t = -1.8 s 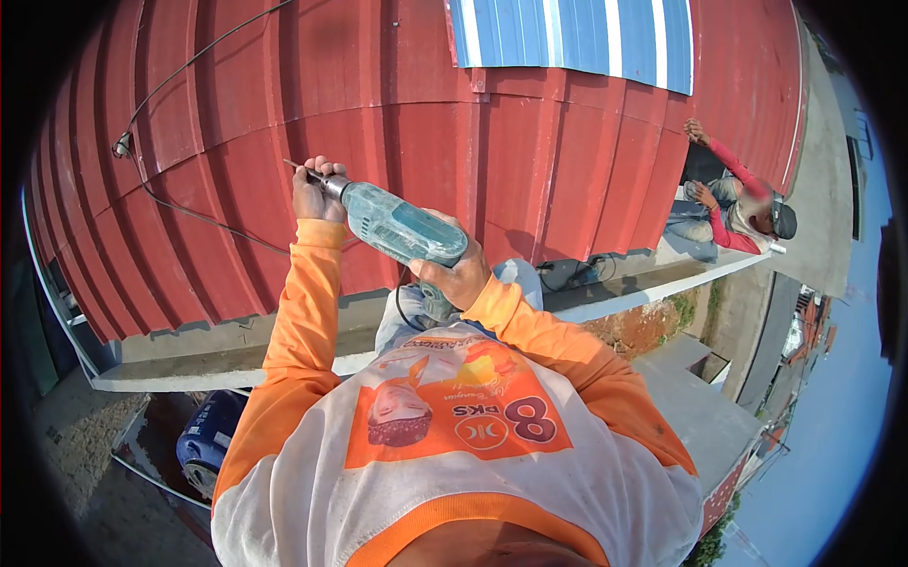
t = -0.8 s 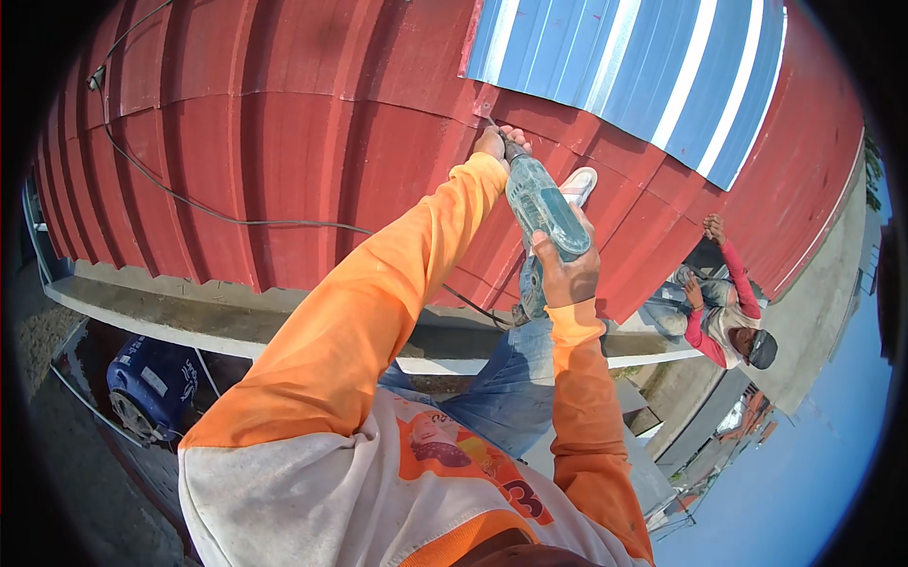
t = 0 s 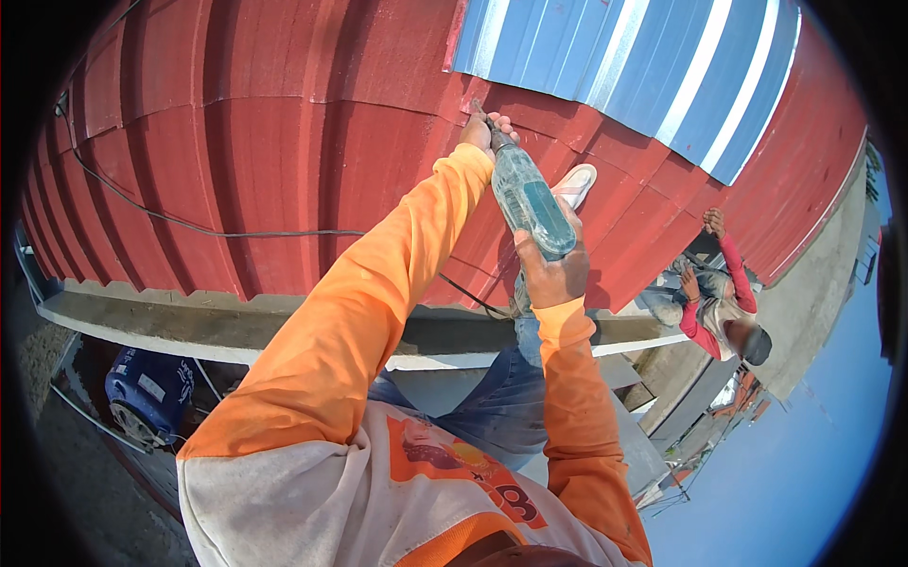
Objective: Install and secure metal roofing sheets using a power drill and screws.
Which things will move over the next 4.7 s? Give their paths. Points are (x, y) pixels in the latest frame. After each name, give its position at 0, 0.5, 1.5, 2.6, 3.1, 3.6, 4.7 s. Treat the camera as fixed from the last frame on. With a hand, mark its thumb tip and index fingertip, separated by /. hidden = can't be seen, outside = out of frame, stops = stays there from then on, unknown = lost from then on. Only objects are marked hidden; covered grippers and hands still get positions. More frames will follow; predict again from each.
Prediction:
teal corded power drill: (529, 201) (528, 137) (551, 129) (553, 135) (559, 139) (574, 157) (586, 178)
left hand: (484, 113)/(492, 114) (469, 96)/(485, 99) (506, 86)/(524, 97) (510, 90)/(525, 101) (517, 94)/(533, 106) (535, 109)/(544, 122) (522, 101)/(538, 114)
right hand: (519, 235)/(558, 199) (505, 153)/(542, 118) (535, 144)/(560, 109) (531, 152)/(560, 120) (536, 154)/(564, 122) (563, 175)/(585, 143) (623, 195)/(607, 191)

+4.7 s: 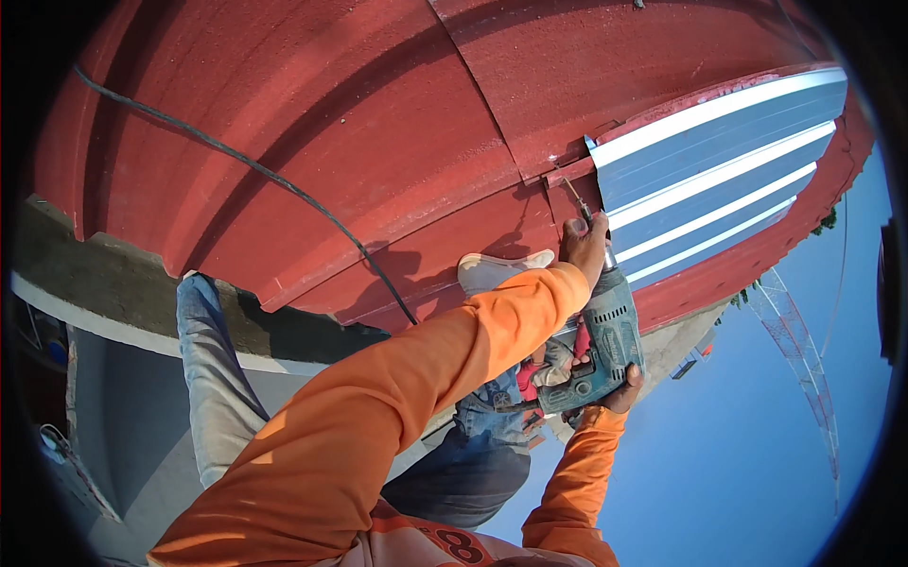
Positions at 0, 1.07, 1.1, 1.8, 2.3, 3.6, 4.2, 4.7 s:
teal corded power drill: (609, 326) (610, 319) (614, 319) (618, 314) (622, 313) (609, 336) (612, 336) (615, 333)
left hand: (603, 215)/(593, 226) (608, 215)/(605, 225) (608, 214)/(605, 225) (611, 217)/(609, 226) (613, 216)/(611, 224) (567, 175)/(580, 192) stops
right hand: (636, 366)/(608, 337) (646, 360)/(606, 314) (651, 360)/(610, 313) (655, 343)/(608, 316) (662, 343)/(609, 317) (609, 400)/(600, 363) (602, 395)/(597, 364) (610, 391)/(604, 355)

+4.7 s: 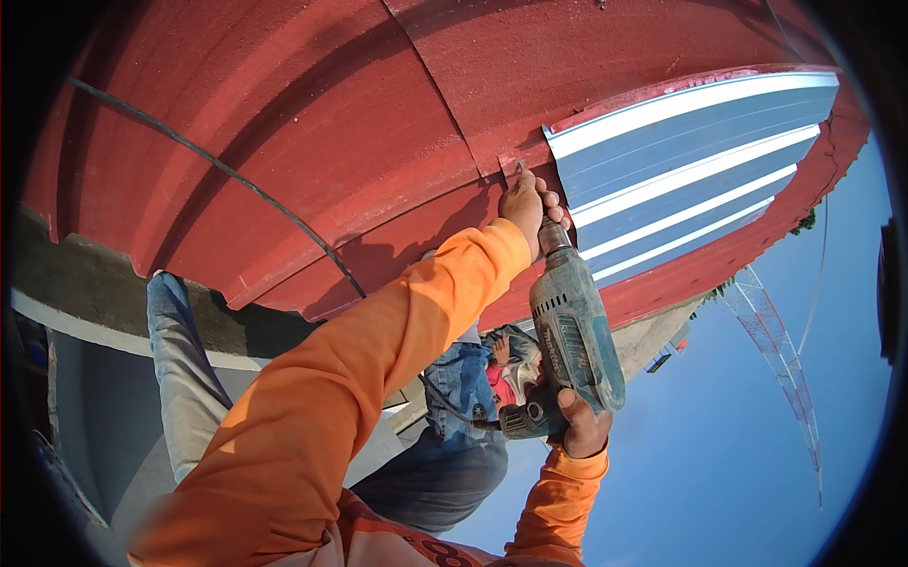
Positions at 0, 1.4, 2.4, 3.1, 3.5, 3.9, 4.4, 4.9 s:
teal corded power drill: (575, 332) (604, 312) (583, 300) (580, 291) (580, 286) (581, 280) (579, 278) (578, 272)
left hand: (527, 170)/(539, 184) (585, 222)/(588, 240) (562, 213)/(566, 227) (560, 201)/(563, 218) (560, 199)/(560, 215) (561, 194)/(564, 211) (559, 194)/(560, 211) (556, 191)/(557, 207)
right hand: (567, 392)/(564, 354) (599, 368)/(598, 327) (563, 349)/(590, 306) (561, 329)/(577, 297) (562, 325)/(575, 293) (564, 319)/(577, 287) (561, 317)/(572, 287) (567, 307)/(568, 288)

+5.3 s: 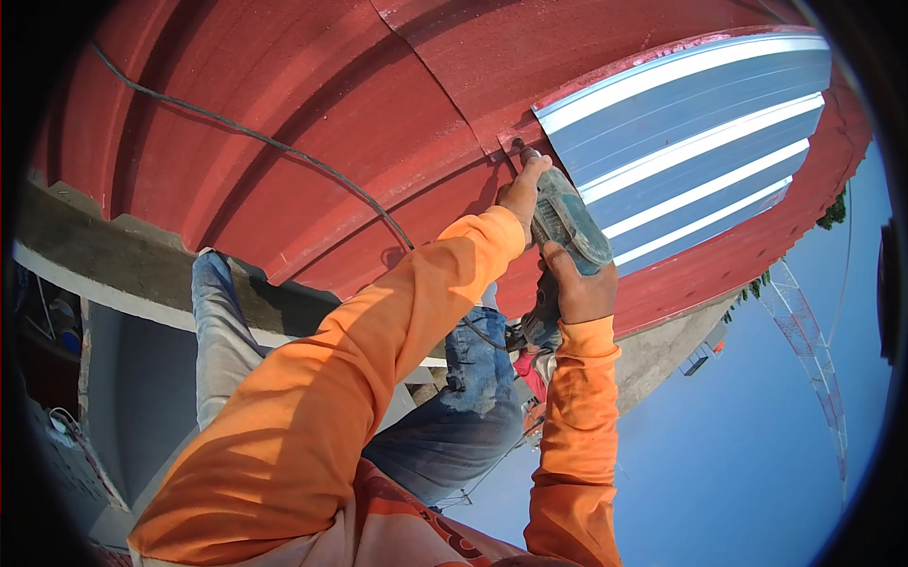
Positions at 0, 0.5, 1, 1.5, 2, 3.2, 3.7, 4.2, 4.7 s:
teal corded power drill: (567, 221) (545, 186) (559, 218) (504, 357) (219, 332) (421, 429) (524, 267) (552, 235) (560, 222)
left hand: (544, 155)/(551, 172) (511, 137)/(515, 160) (62, 281)/(62, 290) (193, 247)/(195, 235) (132, 185)/(182, 184) (529, 310)/(490, 327) (538, 200)/(529, 217) (554, 168)/(544, 184) (543, 155)/(548, 172)
right hand: (554, 244)/(559, 233) (538, 208)/(563, 193) (551, 224)/(571, 219) (506, 382)/(492, 349) (279, 443)/(295, 363) (407, 521)/(348, 450) (500, 311)/(519, 286) (534, 278)/(536, 265) (538, 264)/(555, 243)

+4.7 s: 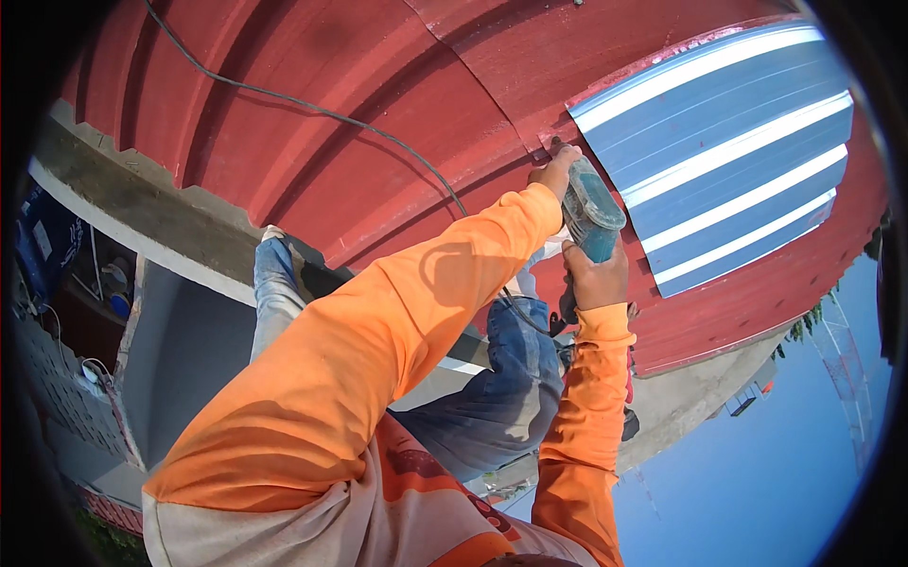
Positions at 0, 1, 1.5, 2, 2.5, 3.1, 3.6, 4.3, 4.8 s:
teal corded power drill: (590, 207) (612, 220) (616, 222) (619, 223) (619, 228) (618, 234) (609, 243) (587, 240) (585, 240)
left hand: (572, 147)/(579, 164) (592, 159)/(592, 178) (595, 163)/(593, 184) (595, 164)/(594, 188) (600, 168)/(590, 192) (603, 173)/(588, 194) (597, 177)/(589, 197) (581, 175)/(580, 192) (581, 174)/(580, 190)
right hand: (567, 243)/(585, 226) (593, 259)/(593, 253) (599, 260)/(594, 256) (602, 264)/(597, 256) (600, 272)/(599, 265) (600, 278)/(598, 270) (585, 288)/(585, 265) (564, 285)/(571, 264) (560, 283)/(572, 263)

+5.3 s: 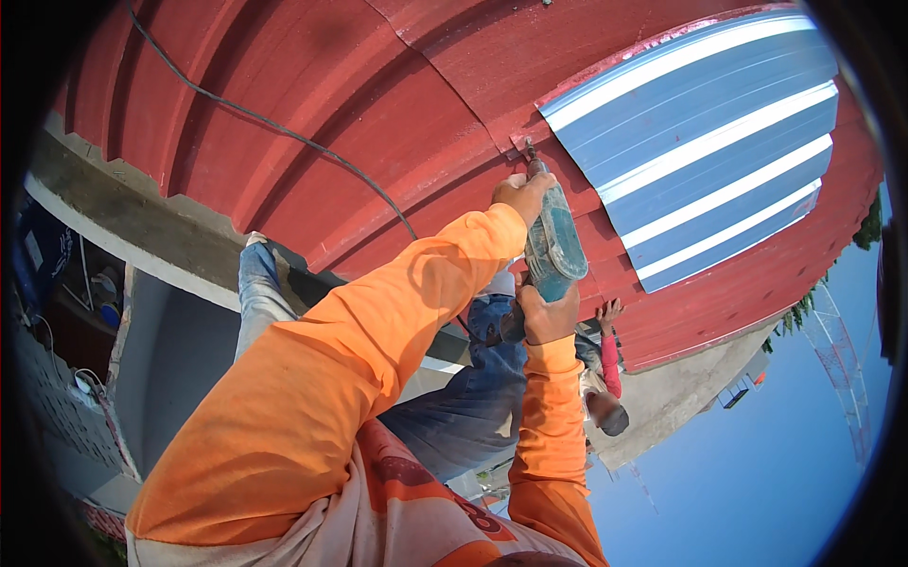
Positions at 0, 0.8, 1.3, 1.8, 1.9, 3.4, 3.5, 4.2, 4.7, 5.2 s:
teal corded power drill: (553, 238) (561, 235) (563, 234) (585, 243) (585, 243) (618, 229) (620, 227) (622, 221) (629, 208) (631, 205)
left hand: (549, 176)/(549, 192) (552, 171)/(552, 181) (553, 173)/(552, 185) (565, 177)/(563, 191) (565, 176)/(564, 191) (591, 164)/(568, 185) (591, 162)/(568, 184) (589, 157)/(567, 179) (590, 147)/(567, 173) (590, 144)/(566, 170)
right hand: (525, 285)/(540, 260) (537, 282)/(542, 254) (535, 267)/(564, 244) (559, 280)/(578, 258) (561, 280)/(580, 258) (605, 274)/(607, 251) (609, 273)/(607, 250) (614, 266)/(611, 245) (626, 249)/(626, 229) (627, 243)/(628, 227)

